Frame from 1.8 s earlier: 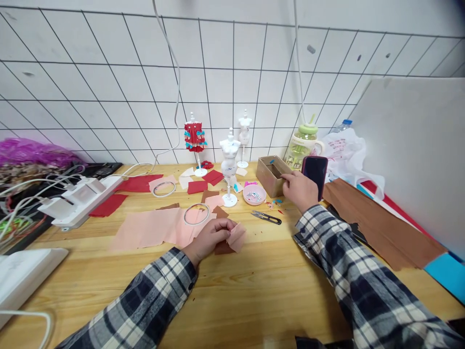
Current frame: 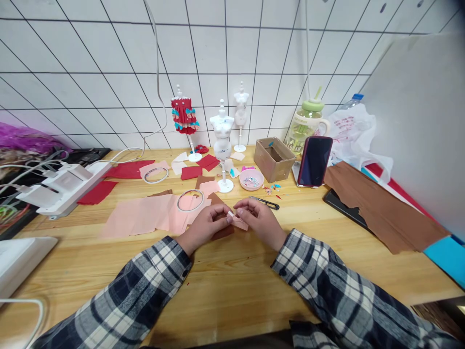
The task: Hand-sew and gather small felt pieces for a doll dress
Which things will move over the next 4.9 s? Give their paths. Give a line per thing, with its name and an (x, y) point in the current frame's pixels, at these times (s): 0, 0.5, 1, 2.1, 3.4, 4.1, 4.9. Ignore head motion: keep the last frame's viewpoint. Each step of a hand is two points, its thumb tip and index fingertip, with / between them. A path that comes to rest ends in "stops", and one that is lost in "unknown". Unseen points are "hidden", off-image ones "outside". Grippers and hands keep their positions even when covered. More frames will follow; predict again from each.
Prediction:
small pink felt piece: (239, 223) (241, 235) (239, 235) (240, 232) (236, 224) (236, 230) (233, 233)
left hand: (235, 219)/(232, 221) (241, 223)/(234, 229) (240, 227)/(231, 215) (241, 224)/(240, 228) (237, 219)/(236, 222) stops
right hand: (237, 210)/(236, 211) (237, 221)/(239, 220) (239, 216)/(239, 217) (239, 215)/(242, 218) (241, 216)/(240, 219) (240, 218)/(240, 219) (238, 220)/(238, 222)

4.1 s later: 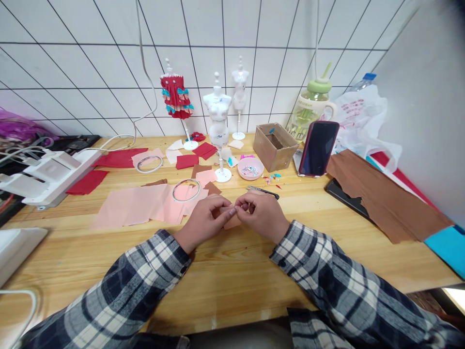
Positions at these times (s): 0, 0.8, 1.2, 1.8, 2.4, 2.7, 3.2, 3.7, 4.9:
small pink felt piece: (233, 221) (230, 224) (229, 221) (226, 220) (223, 221) (223, 221) (226, 222) (227, 222) (226, 207)
left hand: (236, 209)/(233, 214) (233, 209)/(231, 216) (231, 207)/(229, 213) (230, 207)/(227, 213) (228, 206)/(226, 213) (228, 206)/(226, 213) (232, 207)/(230, 214) (231, 210)/(230, 210) (217, 199)/(223, 184)
right hand: (237, 209)/(237, 210) (235, 211)/(235, 213) (235, 208)/(233, 207) (248, 192)/(247, 192) (294, 145)/(290, 142) (297, 154)/(288, 141) (236, 202)/(231, 199) (239, 201)/(242, 202) (254, 195)/(243, 189)

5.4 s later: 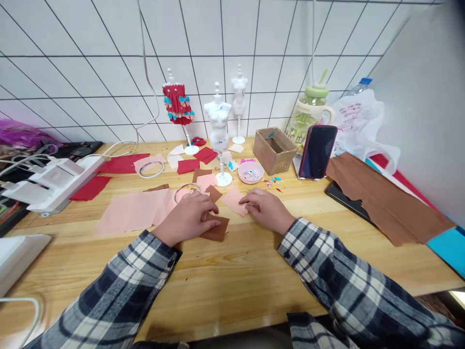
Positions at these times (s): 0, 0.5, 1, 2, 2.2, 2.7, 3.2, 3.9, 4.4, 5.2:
small brown felt piece: (217, 229) (217, 229) (217, 229) (217, 229) (215, 233) (232, 223) (245, 232) (242, 222) stops
left hand: (219, 221)/(216, 215) (229, 223)/(236, 215) (229, 226)/(238, 217) (219, 221)/(218, 216) (215, 221)/(213, 222) (230, 222)/(226, 208) (232, 275)/(231, 276) (221, 218)/(232, 207) (226, 221)/(238, 215) (228, 224)/(238, 216)
right hand: (248, 205)/(240, 204) (245, 205)/(240, 205) (244, 207)/(241, 206) (241, 208)/(239, 207) (241, 208)/(239, 207) (237, 217)/(236, 216) (244, 219)/(245, 220) (247, 210)/(247, 209) (246, 209)/(251, 206) (248, 209)/(252, 208)

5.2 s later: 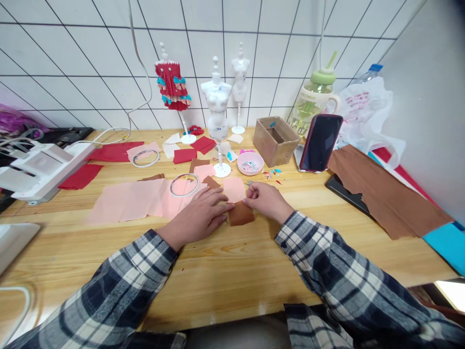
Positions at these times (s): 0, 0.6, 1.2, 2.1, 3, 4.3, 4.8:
small pink felt piece: (234, 189) (233, 188) (233, 188) (233, 188) (232, 186) (228, 209) (233, 218)
small brown felt piece: (240, 213) (238, 219) (238, 210) (240, 208) (240, 210) (221, 194) (217, 196)
left hand: (225, 216)/(235, 208) (223, 218)/(231, 207) (221, 213)/(231, 191) (225, 217)/(236, 204) (224, 215)/(235, 204) (219, 200)/(220, 195) (212, 190)/(212, 195)
right hand: (245, 201)/(250, 200) (244, 211)/(238, 204) (242, 202)/(244, 197) (244, 200)/(247, 194) (247, 198)/(246, 192) (233, 200)/(234, 200) (230, 209)/(231, 205)

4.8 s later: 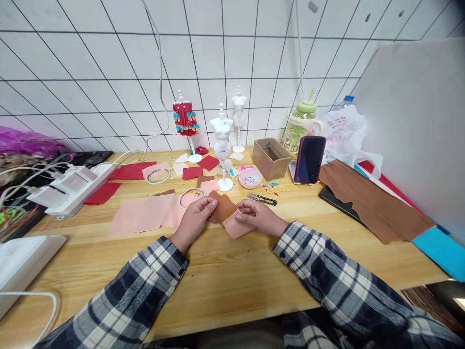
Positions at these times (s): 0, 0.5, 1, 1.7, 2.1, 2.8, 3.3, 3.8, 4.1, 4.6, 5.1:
small pink felt piece: (238, 226) (233, 214) (233, 212) (229, 217) (227, 216) (237, 217) (237, 223) (235, 215) (232, 197) stops
small brown felt piece: (223, 207) (213, 199) (218, 200) (220, 202) (220, 202) (232, 206) (222, 203) (224, 198) (236, 209) (237, 218) (238, 213)
left hand: (219, 201)/(218, 206) (206, 194)/(209, 194) (208, 196)/(225, 194) (228, 210)/(222, 193) (226, 208)/(219, 191) (231, 214)/(241, 220) (226, 210)/(234, 200) (231, 206)/(225, 192) (233, 212)/(237, 203) (233, 221)/(238, 220) (234, 216)/(232, 218)
right hand: (234, 218)/(235, 215) (235, 218)/(239, 217) (235, 215)/(239, 214) (233, 215)/(233, 214) (233, 216)/(234, 215) (238, 210)/(242, 211) (234, 218)/(232, 205) (238, 206)/(238, 188) (238, 211)/(235, 202) (242, 224)/(240, 216) (241, 212)/(248, 219)

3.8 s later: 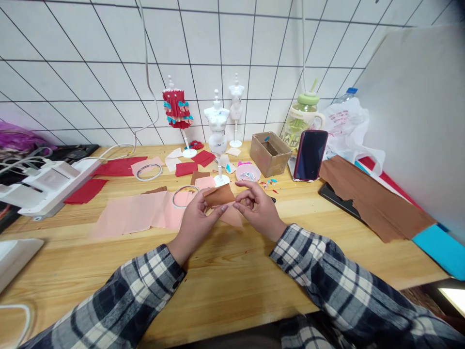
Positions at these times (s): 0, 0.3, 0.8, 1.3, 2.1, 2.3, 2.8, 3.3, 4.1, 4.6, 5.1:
small pink felt piece: (232, 215) (228, 195) (233, 197) (231, 196) (230, 193) (231, 193) (232, 192) (234, 196) (234, 197) (235, 196) (233, 200)
small brown felt piece: (219, 196) (232, 207) (233, 217) (235, 211) (230, 209) (229, 209) (234, 207) (234, 210) (237, 211) (239, 210) (233, 211)
left hand: (227, 205)/(220, 189) (229, 211)/(234, 202) (230, 220)/(235, 219) (230, 215)/(228, 217) (228, 211)/(225, 214) (228, 211)/(229, 205) (229, 212)/(231, 215) (229, 215)/(233, 208) (235, 218)/(237, 215) (232, 210)/(233, 212) (231, 212)/(234, 210)
right hand: (235, 204)/(235, 185) (235, 210)/(231, 201) (239, 224)/(236, 214) (238, 211)/(245, 217) (236, 207)/(244, 213) (235, 206)/(243, 212) (236, 209)/(236, 201) (239, 215)/(235, 210) (243, 209)/(239, 206) (238, 216)/(236, 210) (238, 213)/(236, 210)

